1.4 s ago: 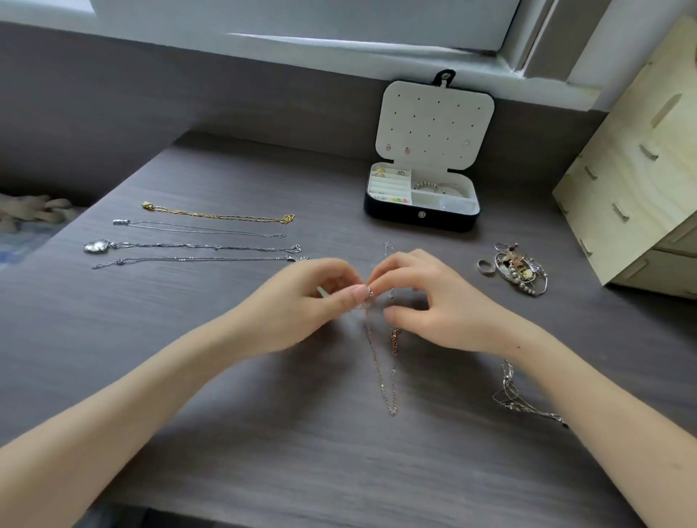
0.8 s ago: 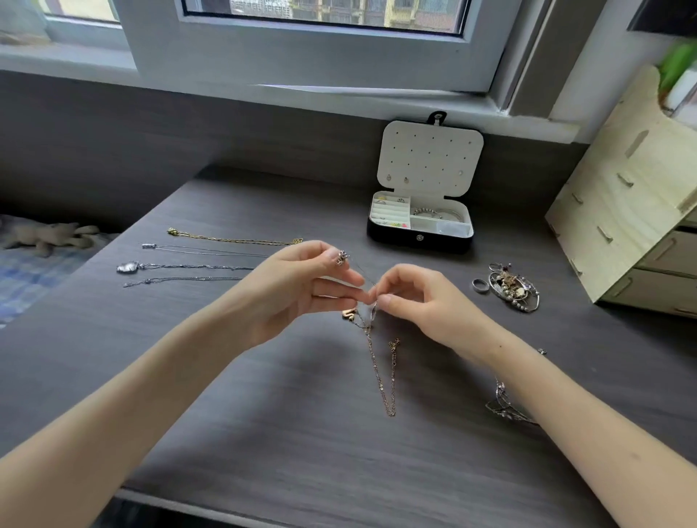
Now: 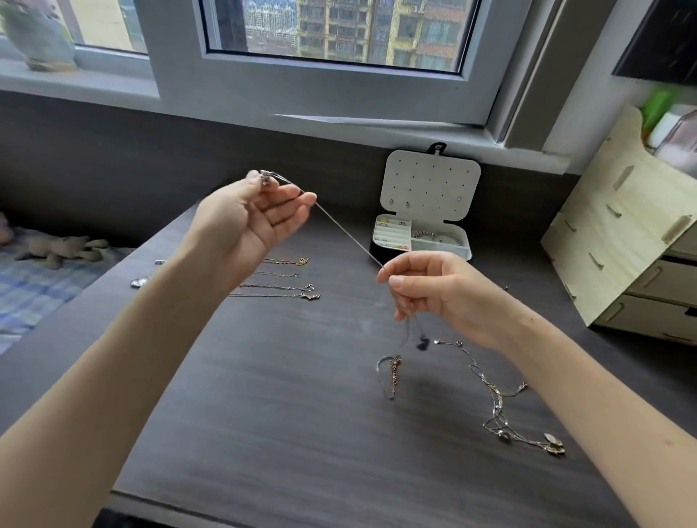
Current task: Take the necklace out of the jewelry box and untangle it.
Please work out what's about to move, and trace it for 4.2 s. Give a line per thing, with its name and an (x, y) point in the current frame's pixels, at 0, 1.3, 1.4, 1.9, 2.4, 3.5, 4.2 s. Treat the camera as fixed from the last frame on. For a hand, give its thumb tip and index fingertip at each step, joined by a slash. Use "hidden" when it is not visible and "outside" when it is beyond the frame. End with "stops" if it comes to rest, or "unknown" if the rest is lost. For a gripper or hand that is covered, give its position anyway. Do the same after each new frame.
silver necklace with round pendant: (340, 226) (229, 315) (233, 315) (223, 315) stops
rose-gold swan pendant necklace: (394, 359) (314, 354) (327, 355) (398, 358) (396, 358) (310, 284) (229, 341)
left hand: (261, 173)/(277, 186) (117, 294)/(100, 307) (119, 293)/(98, 300) (361, 324)/(352, 330) (397, 345)/(386, 335) (218, 304)/(210, 324) (113, 331)/(119, 332)
right hand: (382, 287)/(376, 285) (298, 308)/(306, 310) (309, 306)/(312, 307) (402, 343)/(408, 343) (398, 345)/(409, 344) (398, 270)/(388, 270) (318, 321)/(306, 324)

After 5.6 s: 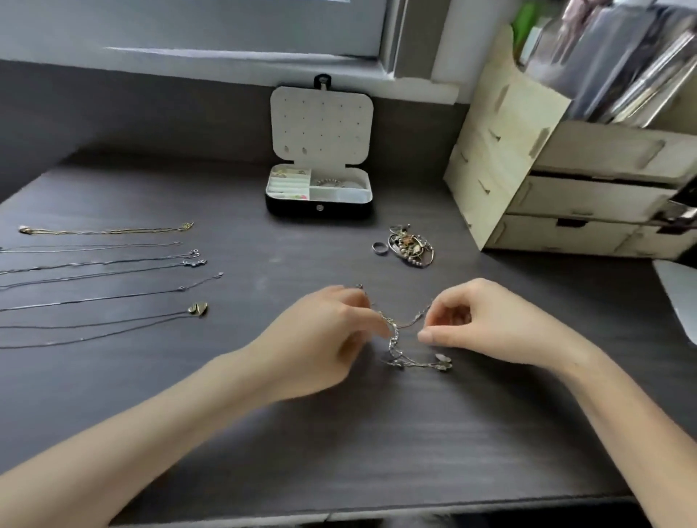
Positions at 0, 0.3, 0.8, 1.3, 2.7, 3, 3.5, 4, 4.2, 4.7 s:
tangled butterfly necklace and silver chain: (395, 343) (391, 347) (364, 356) (361, 358) (356, 351) (358, 344) (358, 349) (359, 352) (359, 351) (367, 341)
left hand: (357, 331)/(387, 340) (322, 347)/(385, 367) (307, 335)/(346, 356) (378, 343)/(363, 336) (381, 326)/(380, 325) (380, 314)/(381, 320) (371, 314)/(377, 323) (369, 318)/(376, 322) (368, 316)/(374, 324) (366, 307)/(363, 314)
right hand: (413, 335)/(427, 337) (407, 373)/(424, 371) (384, 323)/(388, 319) (374, 319)/(380, 312) (375, 302)/(381, 303) (373, 303)/(384, 326) (367, 316)/(363, 319) (371, 316)/(367, 319) (368, 315)/(370, 319) (386, 310)/(398, 307)

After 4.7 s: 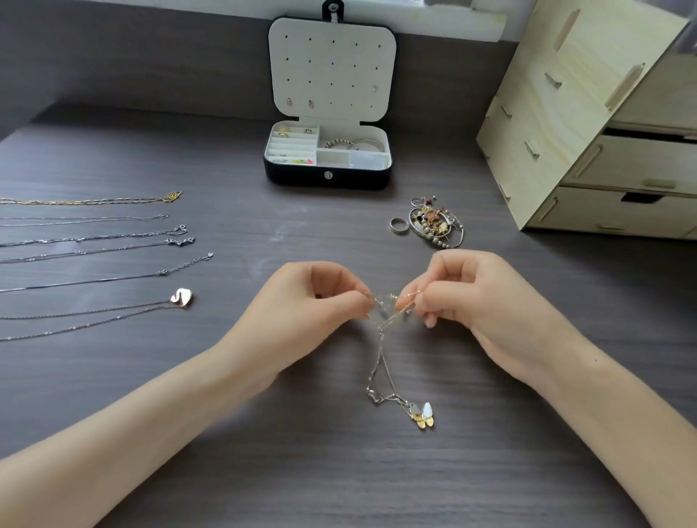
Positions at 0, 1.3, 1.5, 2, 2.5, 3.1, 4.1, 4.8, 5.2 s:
tangled butterfly necklace and silver chain: (381, 351) (364, 330) (364, 330) (370, 332) (380, 318) (374, 317) (382, 327) (366, 338) (362, 341)
left hand: (380, 303)/(377, 314) (347, 232)/(319, 284) (337, 229)/(319, 293) (344, 250)/(377, 278) (332, 262)/(364, 266) (315, 253)/(345, 235) (348, 337)/(382, 351) (329, 314)/(353, 319) (355, 342)/(339, 346)
right hand: (405, 307)/(421, 306) (391, 310)/(381, 274) (384, 293)/(365, 299) (434, 274)/(415, 283) (408, 294)/(412, 310) (412, 263)/(401, 257) (386, 320)/(385, 321) (379, 326)/(375, 316) (378, 378)/(393, 364)

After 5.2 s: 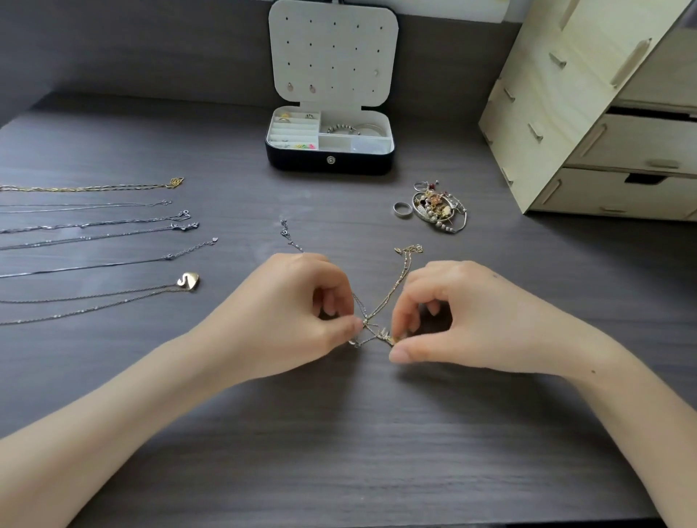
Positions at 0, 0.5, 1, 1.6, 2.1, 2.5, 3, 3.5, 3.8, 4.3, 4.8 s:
tangled butterfly necklace and silver chain: (368, 321) (370, 336) (365, 321) (359, 316) (348, 324) (350, 324) (356, 314) (346, 311) (343, 315) (353, 312) (349, 313)
left hand: (362, 322)/(346, 326) (355, 347)/(360, 347) (356, 323)/(350, 332) (344, 273)/(346, 297) (355, 267)/(350, 289) (365, 270)/(362, 291) (355, 265)/(353, 285) (355, 265)/(353, 285) (354, 263)/(352, 286) (359, 266)/(354, 281) (355, 262)/(351, 279)
right hand: (385, 357)/(399, 343) (395, 345)/(398, 343) (394, 309)/(395, 315) (393, 314)/(379, 310) (377, 350)/(356, 327) (345, 336)/(344, 342) (362, 337)/(378, 335) (356, 332)/(368, 324) (338, 321)/(346, 308) (352, 319)/(365, 324) (374, 327)/(368, 314)

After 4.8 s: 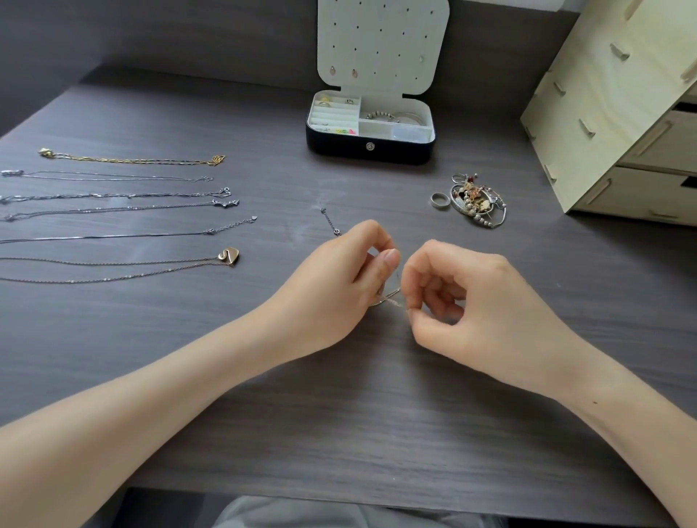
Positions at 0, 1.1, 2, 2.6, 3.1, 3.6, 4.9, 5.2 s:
tangled butterfly necklace and silver chain: (388, 298) (400, 293) (385, 343) (374, 352) (372, 350) (372, 360) (386, 348) (385, 354)
left hand: (396, 248)/(392, 264) (406, 261)/(402, 277) (379, 386)/(375, 398) (356, 396)/(370, 390) (349, 352)/(385, 367) (336, 345)/(372, 370) (361, 347)/(384, 354) (356, 350)/(371, 364)
right hand: (411, 313)/(409, 300) (432, 289)/(437, 302) (396, 328)/(398, 313) (419, 368)/(433, 352) (381, 342)/(402, 341) (370, 356)/(385, 348) (428, 389)/(439, 378) (437, 402)/(439, 397)

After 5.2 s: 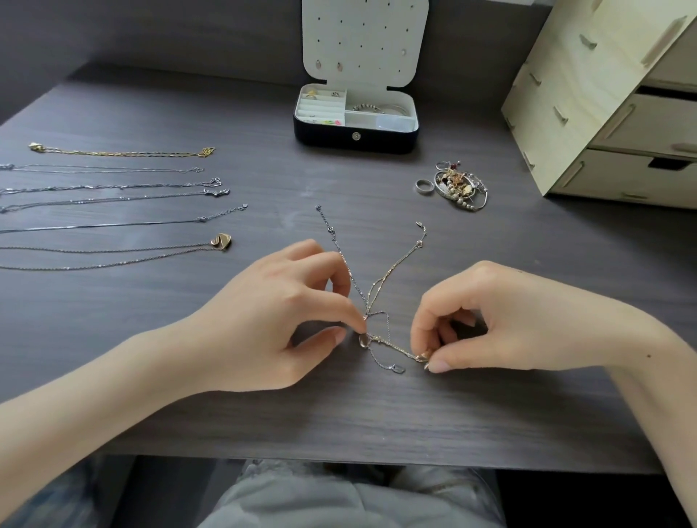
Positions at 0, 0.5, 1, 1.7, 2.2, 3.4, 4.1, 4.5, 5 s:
tangled butterfly necklace and silver chain: (374, 327) (378, 326) (372, 322) (371, 324) (369, 323) (375, 324) (362, 317) (365, 315) (375, 297)
left hand: (346, 323)/(361, 337) (369, 328)/(362, 331) (362, 315)/(359, 320) (346, 312)/(383, 326) (328, 310)/(370, 328) (328, 311)/(375, 328) (314, 307)/(344, 317) (341, 304)/(332, 308) (354, 300)/(336, 302)
right hand: (423, 368)/(424, 363) (384, 311)/(376, 304) (379, 305)/(370, 293) (388, 334)/(388, 333) (378, 317)/(382, 325) (389, 338)/(402, 339) (410, 357)/(421, 350) (435, 349)/(458, 344) (439, 287)/(448, 281)

